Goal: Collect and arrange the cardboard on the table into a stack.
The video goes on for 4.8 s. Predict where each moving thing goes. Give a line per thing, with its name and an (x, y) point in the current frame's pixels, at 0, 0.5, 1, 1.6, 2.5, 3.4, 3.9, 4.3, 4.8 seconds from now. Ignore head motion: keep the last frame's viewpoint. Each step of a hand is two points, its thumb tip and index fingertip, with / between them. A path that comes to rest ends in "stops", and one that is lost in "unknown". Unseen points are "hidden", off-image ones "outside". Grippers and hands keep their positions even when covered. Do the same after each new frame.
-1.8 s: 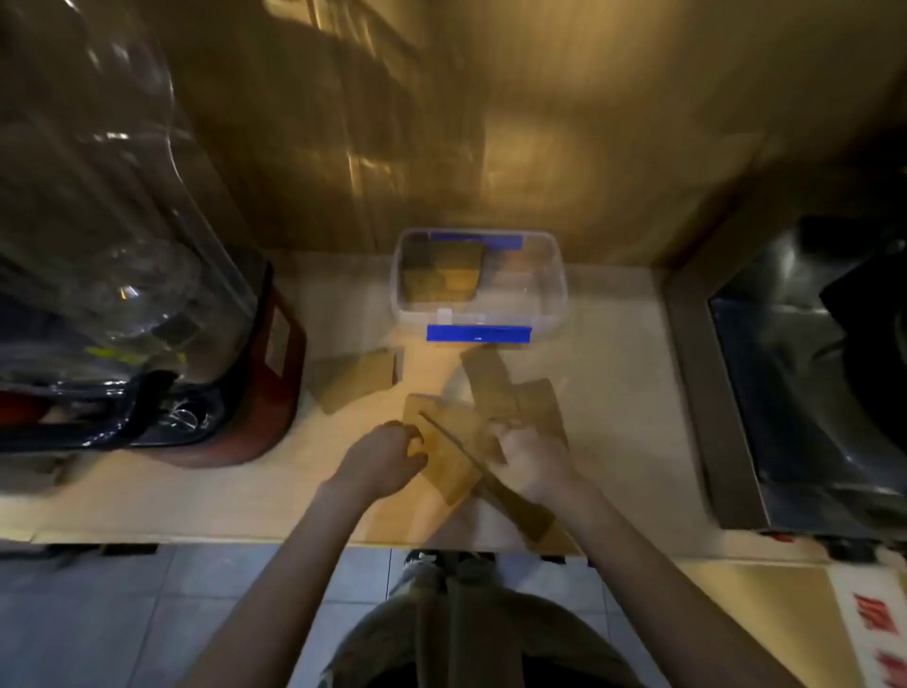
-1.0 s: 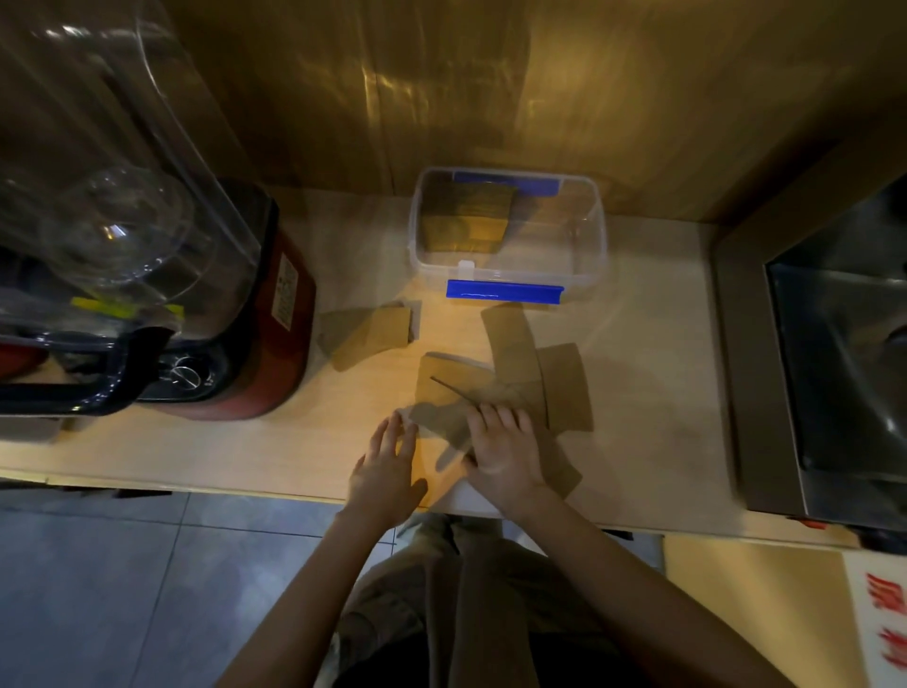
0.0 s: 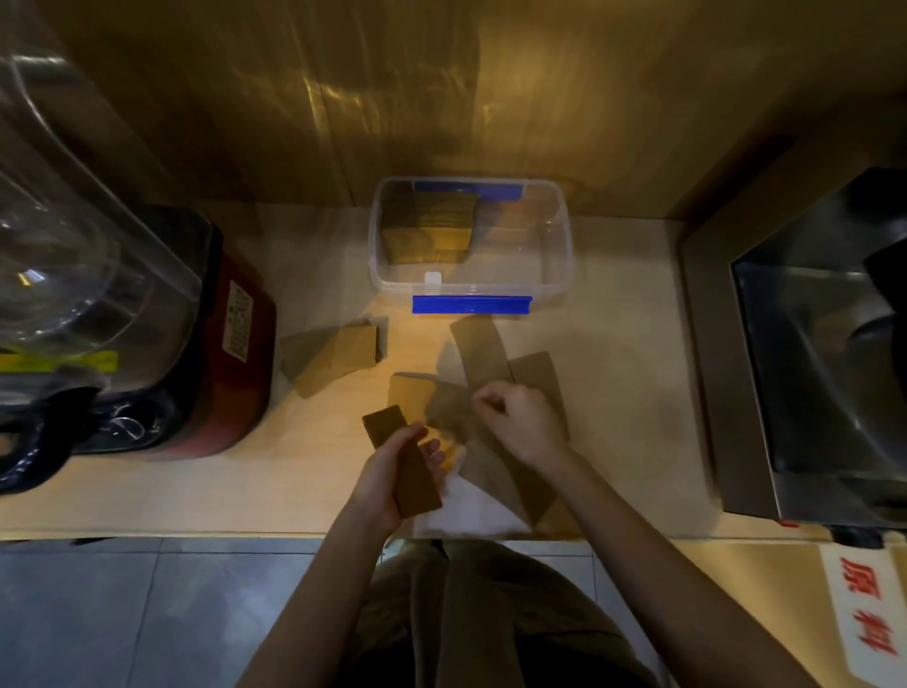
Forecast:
brown cardboard sleeve stack: (402, 461) (405, 446) (435, 445) (441, 455) (430, 473) (429, 499) (428, 496) (417, 464) (390, 458)
brown cardboard sleeve: (482, 357) (478, 359) (541, 387) (549, 394) (433, 472) hidden hidden hidden hidden
brown cardboard sleeve: (512, 479) (512, 479) (512, 479) (512, 479) (512, 479) (512, 469) (502, 456) (430, 457) hidden
left hand: (428, 428)/(435, 434) (423, 410)/(440, 415) (457, 411)/(475, 417) (459, 420)/(484, 427) (449, 439)/(464, 440) (445, 464)/(462, 468) (424, 450)/(457, 455) (412, 430)/(459, 429) (407, 424)/(426, 429)
right hand: (475, 399)/(473, 398) (466, 395)/(492, 342) (517, 419)/(562, 381) (524, 427)/(560, 392) (466, 498)/(461, 489) (525, 519)/(546, 478) (496, 505)/(540, 448) (425, 510)/(451, 455) (422, 463)/(422, 449)

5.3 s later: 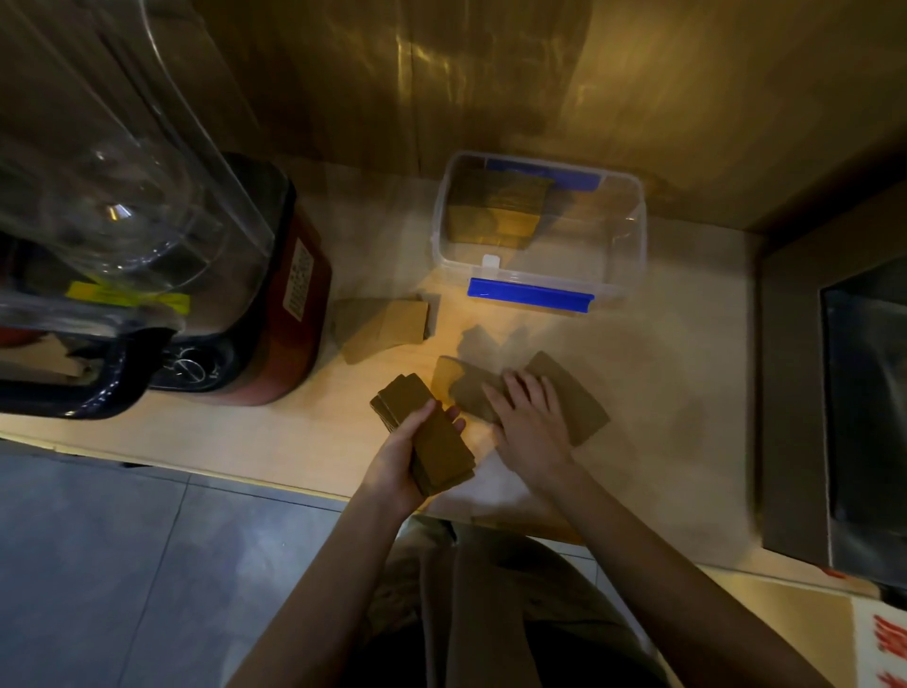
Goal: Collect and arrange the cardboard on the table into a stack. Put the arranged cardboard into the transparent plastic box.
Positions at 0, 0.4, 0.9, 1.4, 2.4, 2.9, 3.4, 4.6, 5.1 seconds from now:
brown cardboard sleeve stack: (424, 434) (439, 436) (462, 444) (474, 448) (507, 422) (536, 422) (534, 398) (432, 337) (385, 323)
brown cardboard sleeve: (472, 387) (519, 379) (549, 390) (557, 394) hidden hidden hidden hidden hidden
left hand: (439, 404)/(451, 404) (457, 410)/(469, 410) (483, 420)/(495, 422) (495, 422)/(510, 424) (529, 418)/(535, 407) (491, 426)/(504, 391) (505, 405)/(489, 370) (391, 346)/(384, 334) (356, 337)/(343, 344)
right hand: (490, 420)/(486, 376) (533, 416)/(543, 387) (572, 428)/(595, 391) (562, 435)/(602, 394) (549, 446)/(541, 434) (564, 440)/(565, 407) (555, 420)/(566, 394) (472, 333)/(472, 332) (415, 312)/(415, 321)

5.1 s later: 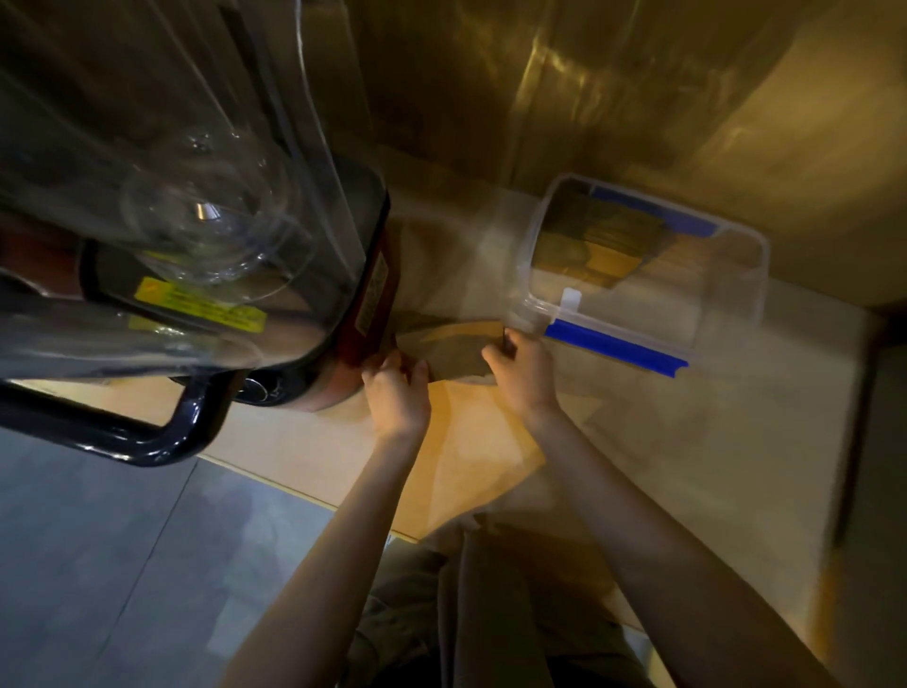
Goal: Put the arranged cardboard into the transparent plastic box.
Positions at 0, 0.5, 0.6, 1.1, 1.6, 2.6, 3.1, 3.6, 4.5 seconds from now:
brown cardboard sleeve stack: (451, 350) (452, 355) (451, 357) (520, 419) (558, 447) (628, 293) (601, 265) (596, 264) (590, 262)
left hand: (418, 361)/(401, 361) (422, 364)/(386, 353) (423, 365)/(391, 353) (482, 435)/(470, 396) (524, 456)/(510, 401) (576, 286)/(588, 234) (559, 257)/(559, 221) (554, 277)/(562, 196) (564, 272)/(552, 194)
right hand: (486, 345)/(485, 356) (479, 351)/(485, 337) (481, 352)/(485, 334) (546, 443)/(557, 406) (579, 478)/(616, 434) (659, 321)/(682, 288) (622, 293)/(634, 267) (610, 294)/(655, 227) (617, 267)/(613, 258)

